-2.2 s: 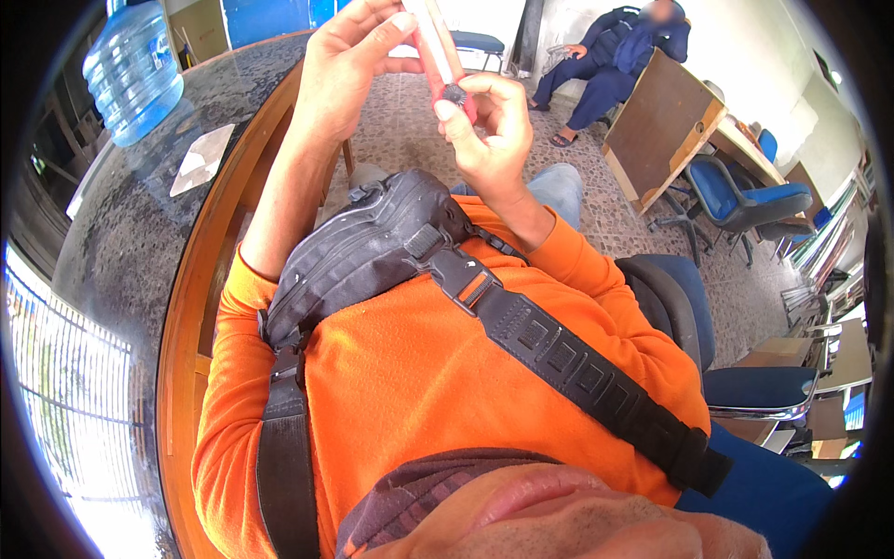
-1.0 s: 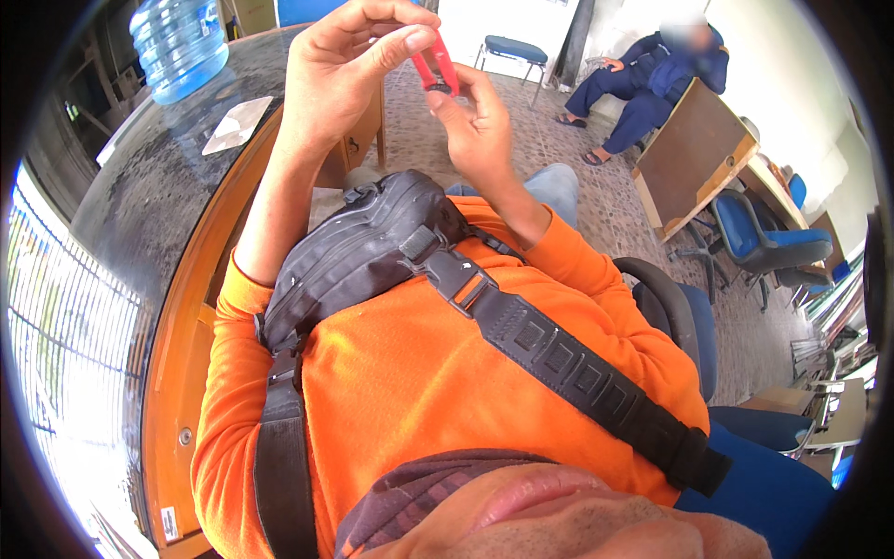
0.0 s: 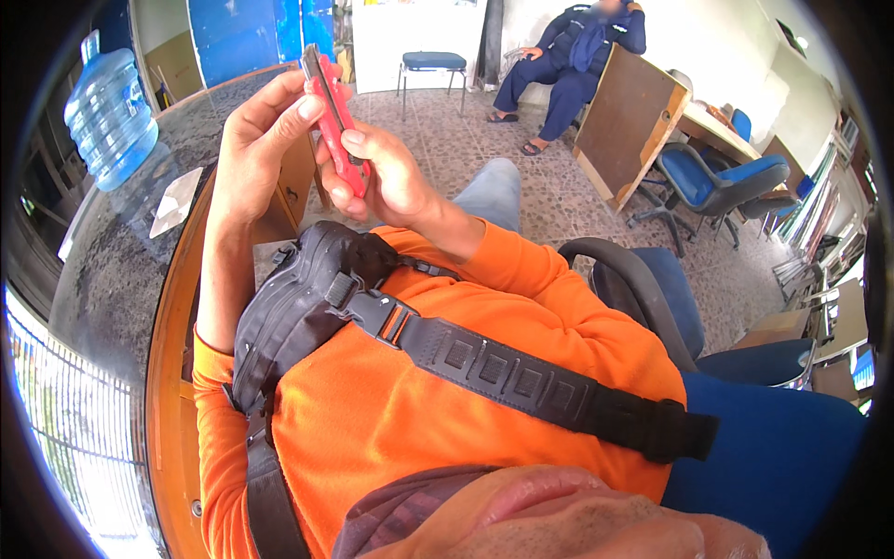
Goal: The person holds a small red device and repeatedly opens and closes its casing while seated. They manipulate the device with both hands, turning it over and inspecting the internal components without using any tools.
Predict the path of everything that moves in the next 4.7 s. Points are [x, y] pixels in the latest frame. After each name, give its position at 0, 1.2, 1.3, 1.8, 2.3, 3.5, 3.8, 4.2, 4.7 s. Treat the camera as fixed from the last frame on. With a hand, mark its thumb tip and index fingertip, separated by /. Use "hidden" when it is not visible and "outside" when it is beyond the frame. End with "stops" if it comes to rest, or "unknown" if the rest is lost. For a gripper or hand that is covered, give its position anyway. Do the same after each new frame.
red utility knife: [337, 123] [333, 98] [334, 99] [329, 107] [341, 99] [311, 121] [302, 128] [310, 130] [321, 123]
left hand: [314, 99]/[330, 75] [314, 66]/[334, 52] [315, 67]/[335, 53] [319, 69]/[339, 61] [325, 64]/[349, 56] [298, 71]/[330, 53] [284, 78]/[331, 76] [291, 81]/[334, 79] [308, 81]/[344, 77]
right hand: [352, 128]/[325, 154] [343, 147]/[350, 120] [344, 146]/[351, 120] [336, 156]/[334, 129] [347, 148]/[358, 118] [318, 169]/[323, 139] [307, 179]/[312, 149] [312, 172]/[316, 145] [322, 155]/[328, 132]

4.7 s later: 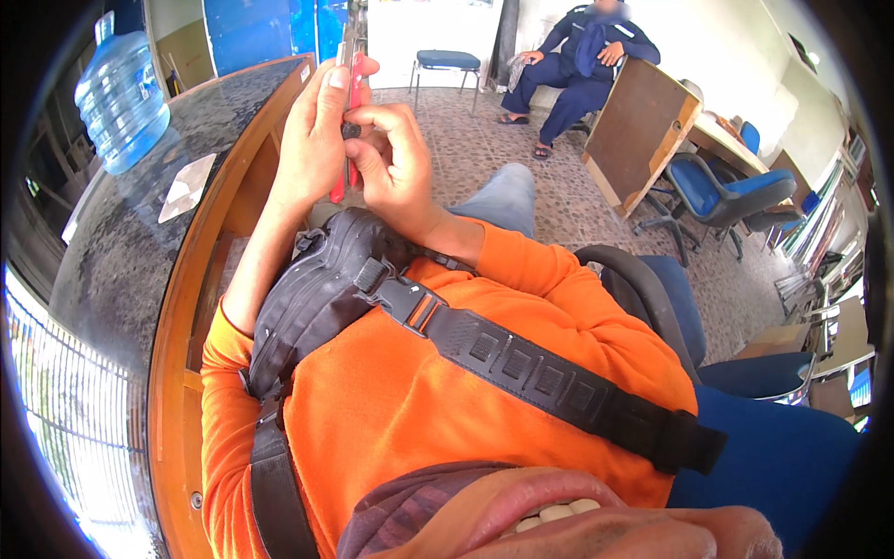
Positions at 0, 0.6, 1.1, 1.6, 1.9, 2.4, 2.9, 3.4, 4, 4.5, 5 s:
red utility knife: [348, 115] [373, 87] [399, 90] [396, 101] [389, 107] [366, 113] [335, 102] [352, 97] [343, 96] [357, 100] [360, 100]
left hand: [338, 71]/[373, 70] [356, 54]/[379, 40] [383, 60]/[406, 48] [378, 67]/[410, 58] [376, 67]/[407, 70] [351, 69]/[382, 67] [300, 51]/[328, 52] [332, 54]/[344, 42] [328, 58]/[338, 45] [348, 67]/[361, 55] [339, 65]/[354, 53]
right hand: [346, 147]/[354, 124] [396, 114]/[395, 90] [416, 102]/[430, 81] [401, 109]/[381, 121] [391, 118]/[370, 113] [373, 129]/[350, 112] [361, 139]/[361, 109] [361, 139]/[375, 109] [361, 136]/[375, 110] [357, 137]/[388, 109] [369, 129]/[374, 113]

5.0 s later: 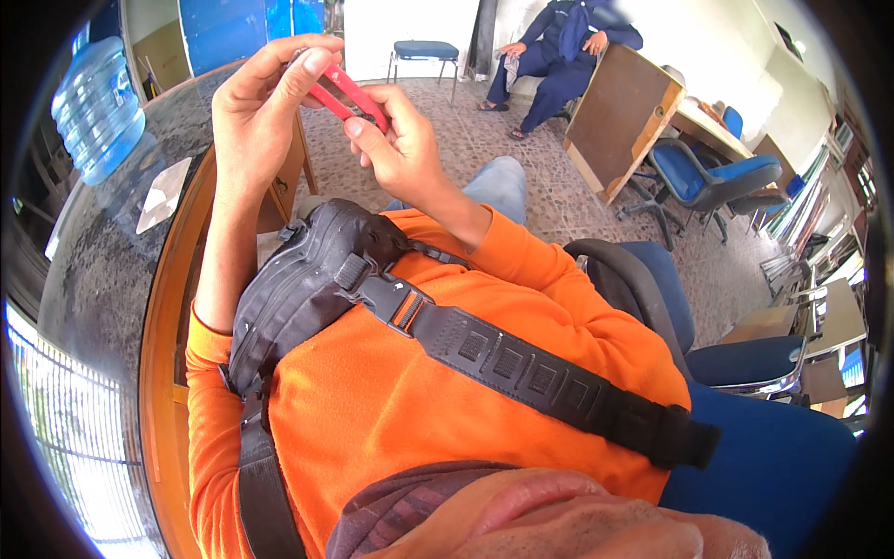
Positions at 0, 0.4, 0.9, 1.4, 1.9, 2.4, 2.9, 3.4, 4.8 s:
red utility knife: [339, 95] [343, 107] [338, 105] [335, 94] [339, 91] [343, 109] [356, 123] [357, 123] [336, 145]
left hand: [316, 59]/[332, 45] [329, 63]/[351, 56] [307, 53]/[311, 52] [273, 45]/[282, 49] [278, 51]/[283, 53] [319, 57]/[329, 51] [337, 72]/[350, 74] [328, 84]/[336, 70] [323, 112]/[327, 96]
right hand: [349, 124]/[354, 107] [345, 138]/[335, 142] [348, 135]/[350, 111] [356, 135]/[364, 108] [363, 123]/[377, 101] [342, 138]/[337, 119] [363, 127]/[333, 133] [377, 117]/[330, 131] [359, 130]/[315, 156]

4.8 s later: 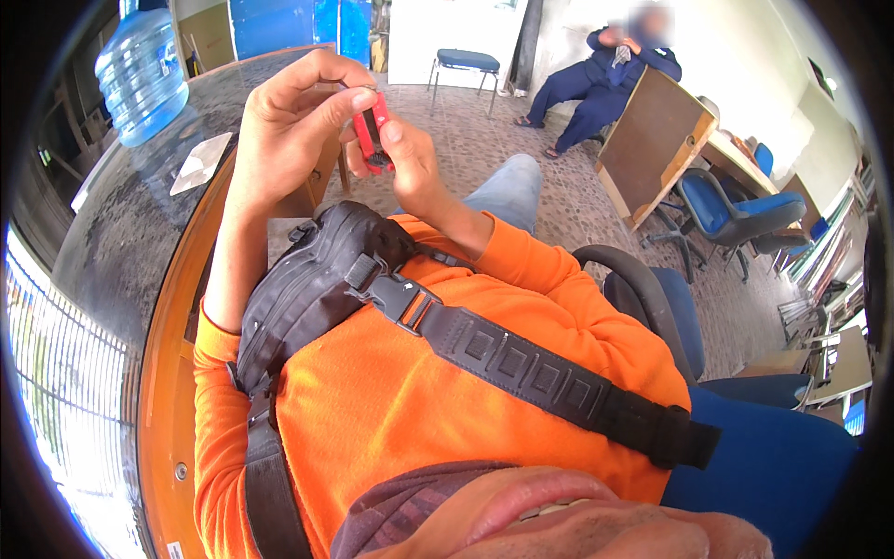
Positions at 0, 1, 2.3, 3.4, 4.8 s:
red utility knife: [372, 131] [414, 120] [407, 119] [385, 127] [420, 108]
left hand: [363, 99]/[368, 85] [409, 89]/[408, 80] [391, 82]/[395, 80] [368, 83]/[376, 82] [424, 95]/[436, 89]
right hand: [395, 121]/[351, 141] [435, 113]/[399, 131] [427, 113]/[393, 137] [401, 124]/[367, 128] [404, 125]/[392, 122]

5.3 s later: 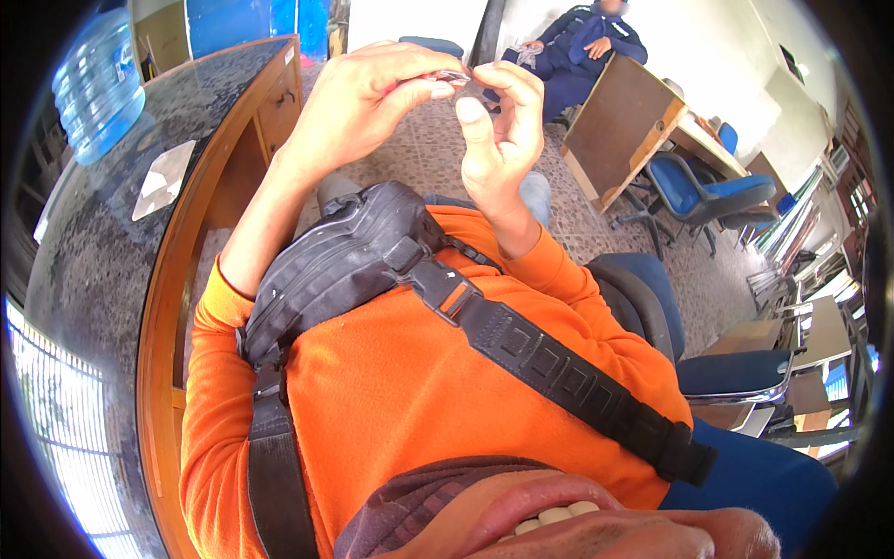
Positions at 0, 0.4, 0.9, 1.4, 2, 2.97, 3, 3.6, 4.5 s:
red utility knife: [444, 77] [453, 89] [465, 100] [395, 80] [377, 74] [408, 62] [410, 62] [409, 52] [324, 89]
left hand: [439, 88]/[453, 71] [438, 98]/[453, 75] [456, 126]/[452, 122] [377, 41]/[418, 77] [348, 50]/[392, 65] [389, 49]/[417, 74] [393, 48]/[421, 76] [393, 42]/[424, 67] [301, 64]/[326, 64]
right hand: [458, 100]/[485, 75] [460, 100]/[479, 92] [514, 86]/[514, 76] [386, 135]/[418, 96] [359, 134]/[384, 106] [381, 121]/[404, 96] [382, 120]/[406, 95] [381, 107]/[402, 86] [327, 149]/[345, 121]

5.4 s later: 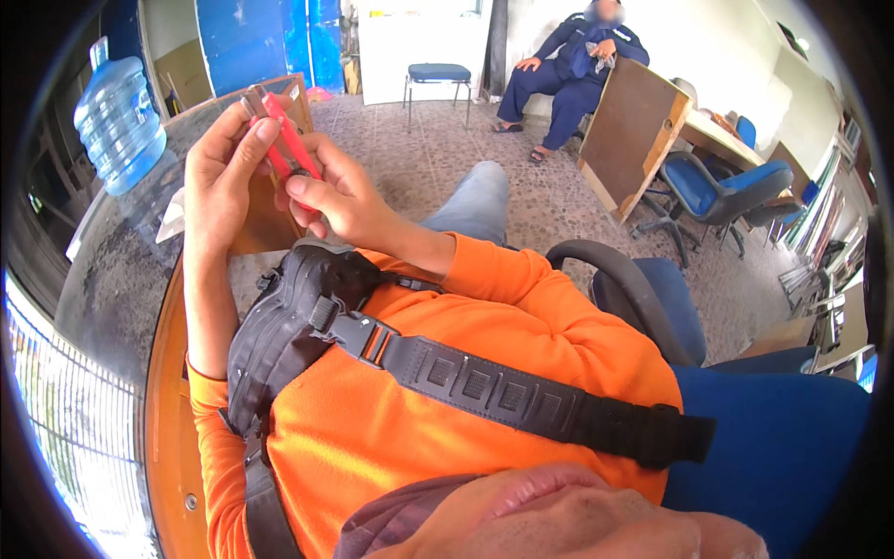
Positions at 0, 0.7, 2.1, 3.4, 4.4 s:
red utility knife: [284, 148] [332, 123] [295, 152] [363, 136] [284, 144]
left hand: [268, 124]/[281, 106] [303, 74]/[311, 73] [288, 118]/[306, 114] [366, 95]/[385, 108] [266, 97]/[289, 97]
right hand: [293, 183]/[284, 163] [338, 154]/[330, 131] [306, 174]/[296, 123] [369, 145]/[350, 127] [304, 190]/[311, 152]

